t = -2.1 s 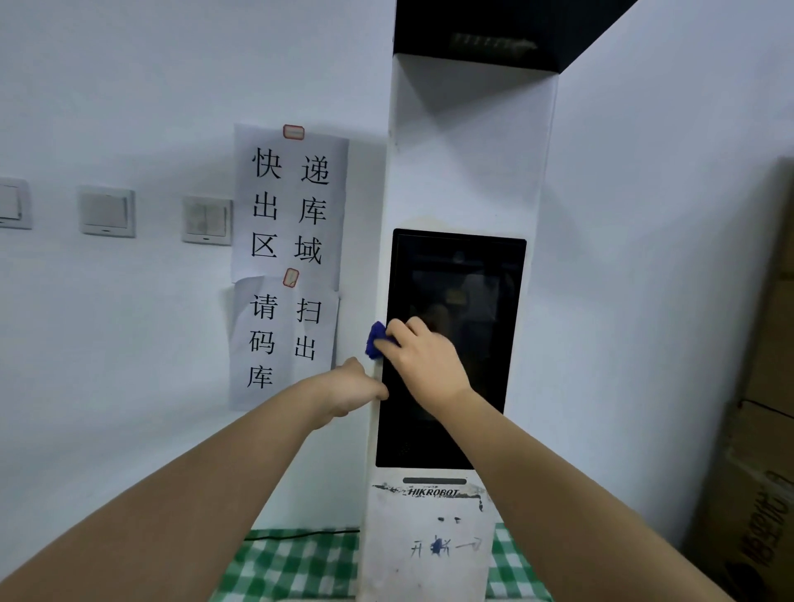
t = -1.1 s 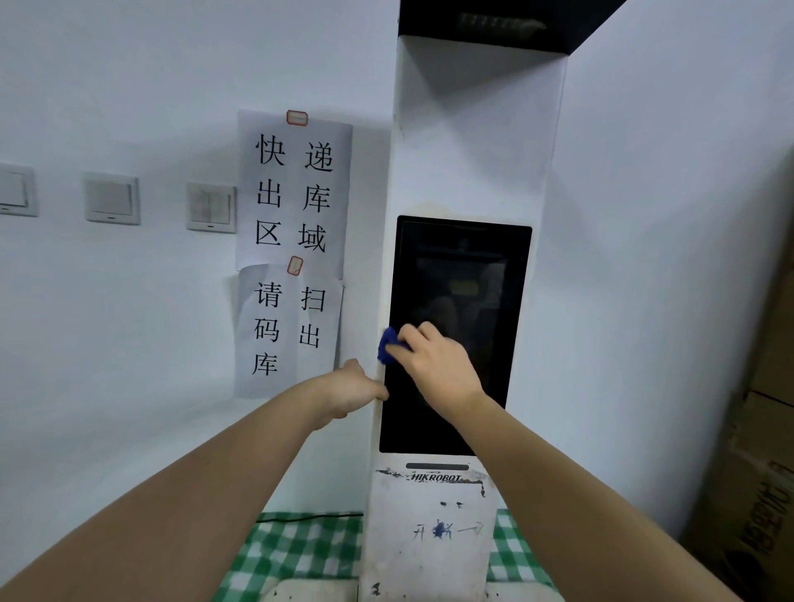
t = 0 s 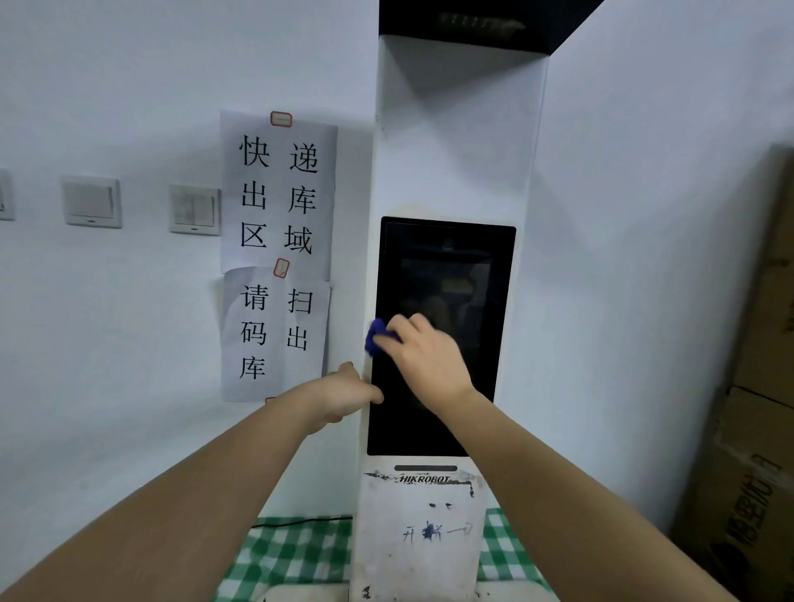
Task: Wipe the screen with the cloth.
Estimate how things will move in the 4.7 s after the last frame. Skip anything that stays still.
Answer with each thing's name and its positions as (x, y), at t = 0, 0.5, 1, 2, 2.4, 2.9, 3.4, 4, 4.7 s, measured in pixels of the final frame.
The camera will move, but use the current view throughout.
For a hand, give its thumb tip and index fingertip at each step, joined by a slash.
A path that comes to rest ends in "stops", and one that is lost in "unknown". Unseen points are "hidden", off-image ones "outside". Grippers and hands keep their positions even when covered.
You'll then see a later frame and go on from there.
blue cloth: (375, 336) (406, 310) (417, 311) (444, 294) (442, 316) (445, 320) (457, 312) (465, 321) (468, 357)
left hand: (380, 393)/(352, 365) (383, 396)/(353, 367) (387, 396)/(360, 367) (406, 391)/(366, 341) stops
right hand: (411, 373)/(391, 346) (431, 353)/(417, 319) (434, 352)/(425, 319) (461, 325)/(450, 295) (470, 340)/(453, 315) (474, 346)/(457, 321) (481, 339)/(467, 314) (487, 351)/(475, 323) (503, 390)/(479, 363)

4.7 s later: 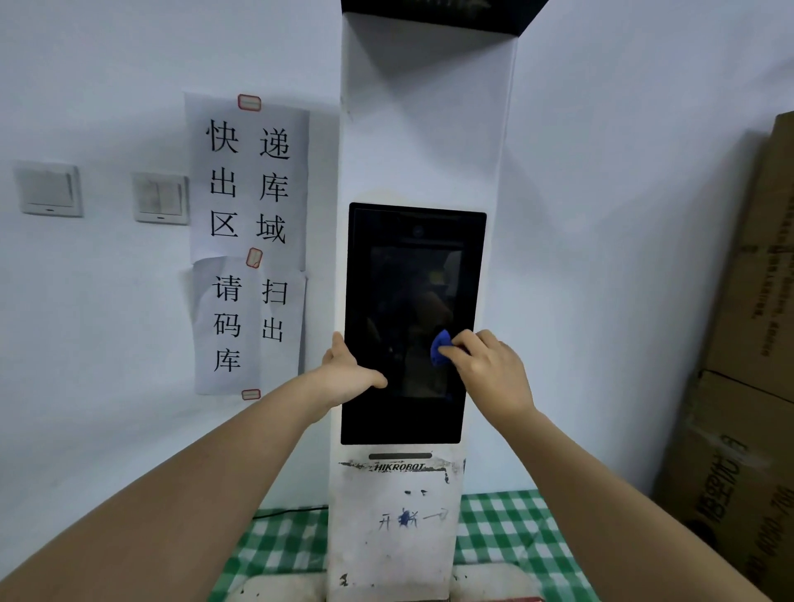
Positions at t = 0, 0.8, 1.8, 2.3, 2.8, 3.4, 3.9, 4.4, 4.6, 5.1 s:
blue cloth: (440, 345) (464, 313) (464, 326) (460, 326) (454, 325) (431, 334) (423, 324) (412, 319) (376, 369) (365, 362)
left hand: (381, 379)/(335, 331) (379, 382)/(336, 331) (380, 383)/(337, 331) (377, 387)/(338, 332) (378, 397)/(332, 345) (379, 403)/(333, 355) (376, 405)/(334, 355) stops
right hand: (475, 377)/(451, 351) (485, 340)/(474, 321) (482, 353)/(473, 332) (478, 348)/(469, 331) (467, 344)/(463, 328) (443, 362)/(440, 339) (432, 348)/(430, 328) (421, 344)/(420, 319) (403, 407)/(386, 377) (389, 397)/(377, 370)

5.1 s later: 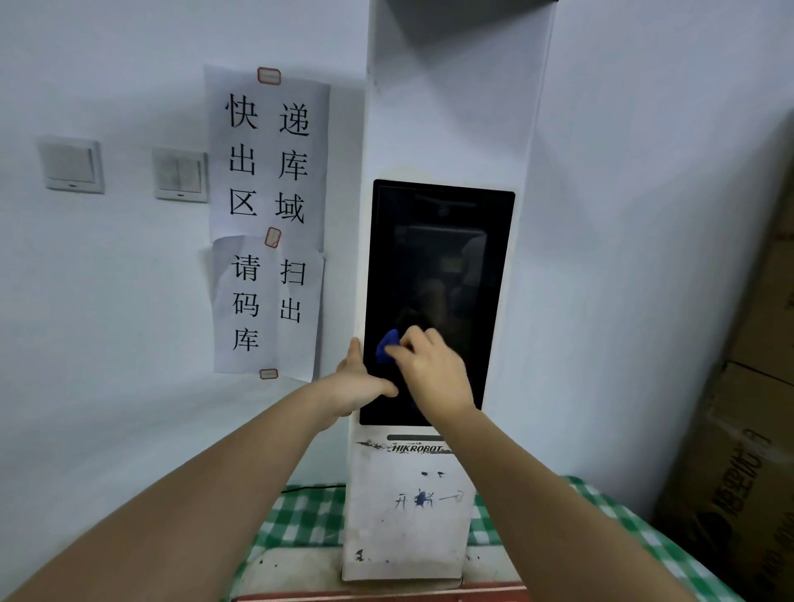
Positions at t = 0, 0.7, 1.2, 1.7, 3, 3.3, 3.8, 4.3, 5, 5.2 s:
blue cloth: (386, 344) (378, 329) (361, 342) (358, 346) (368, 346) (366, 370) (370, 369) (389, 368) (409, 364) (412, 373)
left hand: (395, 390)/(354, 336) (379, 392)/(355, 335) (361, 390)/(341, 347) (367, 400)/(343, 362) (373, 419)/(361, 372) (369, 424)/(355, 366) (371, 425)/(354, 367) (387, 419)/(354, 364) (401, 415)/(352, 364) (403, 416)/(351, 366)
right hand: (410, 380)/(398, 352) (401, 361)/(390, 333) (390, 372)/(372, 345) (390, 374)/(373, 350) (399, 384)/(379, 348) (400, 398)/(379, 371) (401, 397)/(383, 371) (417, 382)/(399, 366) (439, 390)/(419, 367) (443, 387)/(424, 375)

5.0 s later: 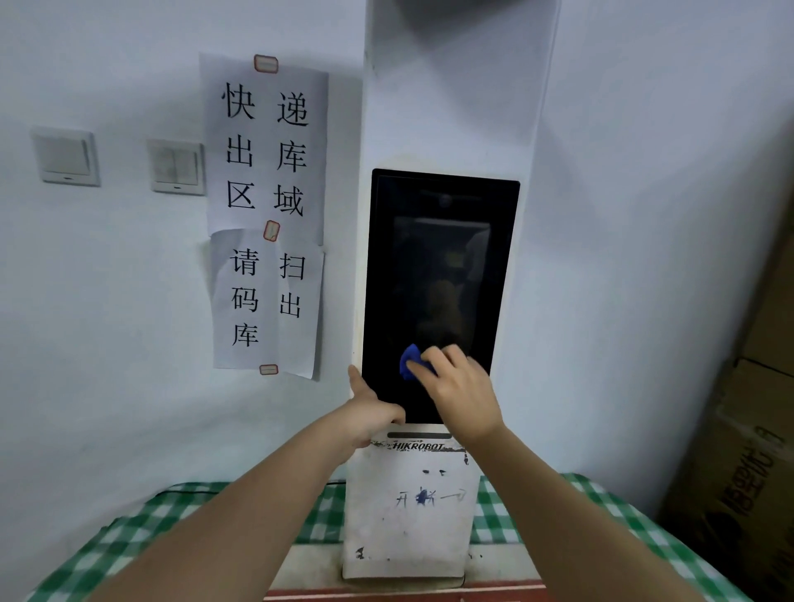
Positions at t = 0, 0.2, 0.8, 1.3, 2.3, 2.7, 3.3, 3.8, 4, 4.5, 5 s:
blue cloth: (409, 360) (413, 369) (432, 337) (447, 345) (469, 368) (476, 389) (477, 391) (459, 393) (457, 365) (446, 381) (359, 384)
left hand: (401, 412)/(352, 360) (403, 413)/(351, 362) (400, 415)/(349, 363) (401, 414)/(349, 363) (400, 417)/(350, 364) (399, 417)/(350, 363) (398, 417)/(351, 362) (394, 423)/(351, 363) (389, 424)/(351, 364) (383, 424)/(351, 363) (352, 426)/(329, 370)
right hand: (441, 386)/(420, 363) (444, 383)/(425, 371) (463, 359)/(443, 339) (475, 370)/(458, 349) (508, 398)/(482, 373) (513, 448)/(487, 404) (498, 430)/(484, 399) (476, 425)/(467, 401) (469, 386)/(464, 368) (453, 396)/(454, 380) (365, 418)/(364, 392)

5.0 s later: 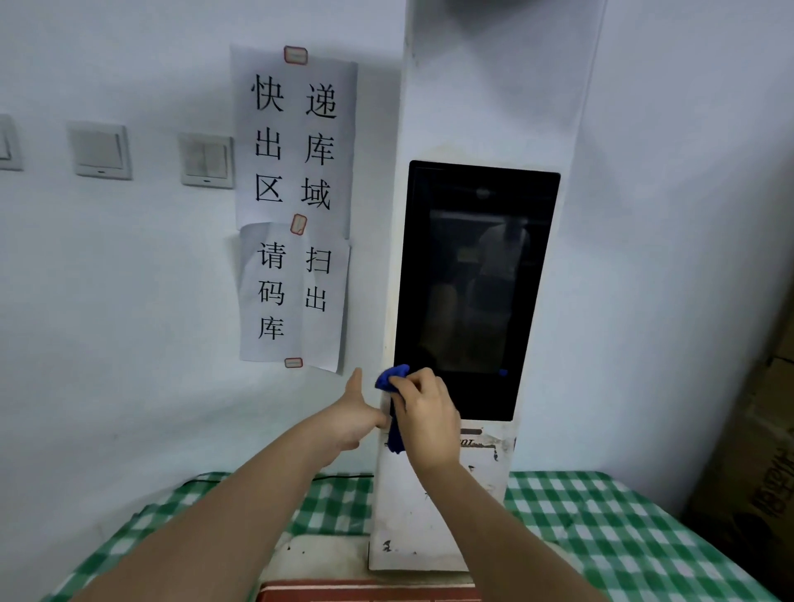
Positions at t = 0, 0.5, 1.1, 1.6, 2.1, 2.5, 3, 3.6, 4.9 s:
blue cloth: (391, 379) (469, 381) (440, 380) (386, 382) (384, 401) (396, 373) (409, 373) (420, 399) (451, 428)
left hand: (387, 421)/(361, 364) (413, 420)/(382, 367) (404, 425)/(375, 371) (392, 421)/(362, 371) (397, 428)/(357, 388) (388, 432)/(357, 386) (395, 430)/(364, 387) (408, 430)/(380, 386) (424, 433)/(382, 383)
right hand: (396, 413)/(395, 387) (484, 414)/(478, 390) (445, 401)/(445, 388) (404, 427)/(393, 395) (413, 434)/(398, 417) (431, 400)/(410, 376) (441, 396)/(420, 372) (452, 422)/(430, 400) (490, 453)/(465, 432)

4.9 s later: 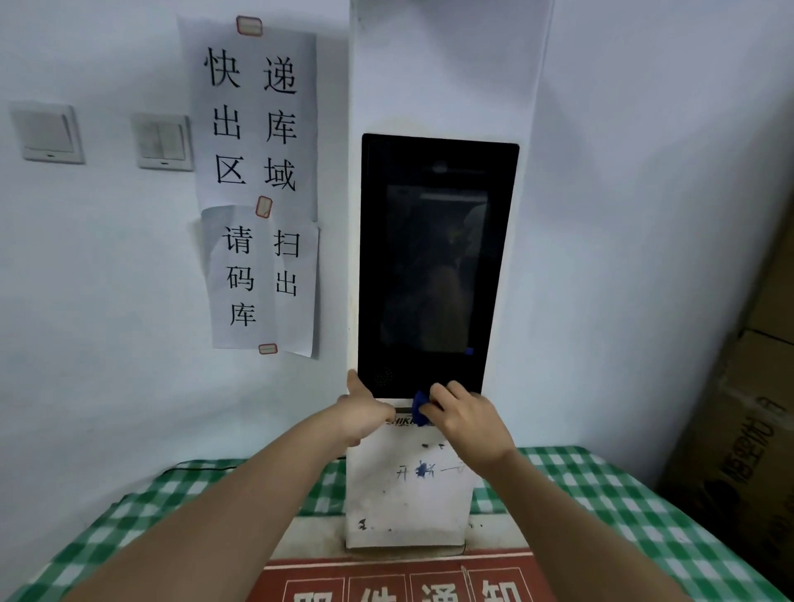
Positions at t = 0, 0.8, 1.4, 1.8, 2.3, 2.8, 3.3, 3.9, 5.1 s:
blue cloth: (419, 407) (448, 358) (465, 381) (476, 344) (481, 361) (472, 385) (450, 397) (332, 390) (363, 357)
left hand: (388, 412)/(348, 365) (400, 398)/(345, 356) (397, 398)/(347, 354) (397, 399)/(348, 353) (391, 400)/(348, 353) (392, 405)/(351, 356) (373, 411)/(341, 364) (326, 421)/(296, 376) (340, 414)/(308, 375)
right hand: (457, 431)/(432, 410) (486, 391)/(463, 367) (505, 428)/(480, 396) (499, 389)/(485, 356) (499, 389)/(491, 368) (493, 425)/(483, 399) (458, 423)/(454, 403) (368, 456)/(347, 411) (374, 393)/(371, 367)

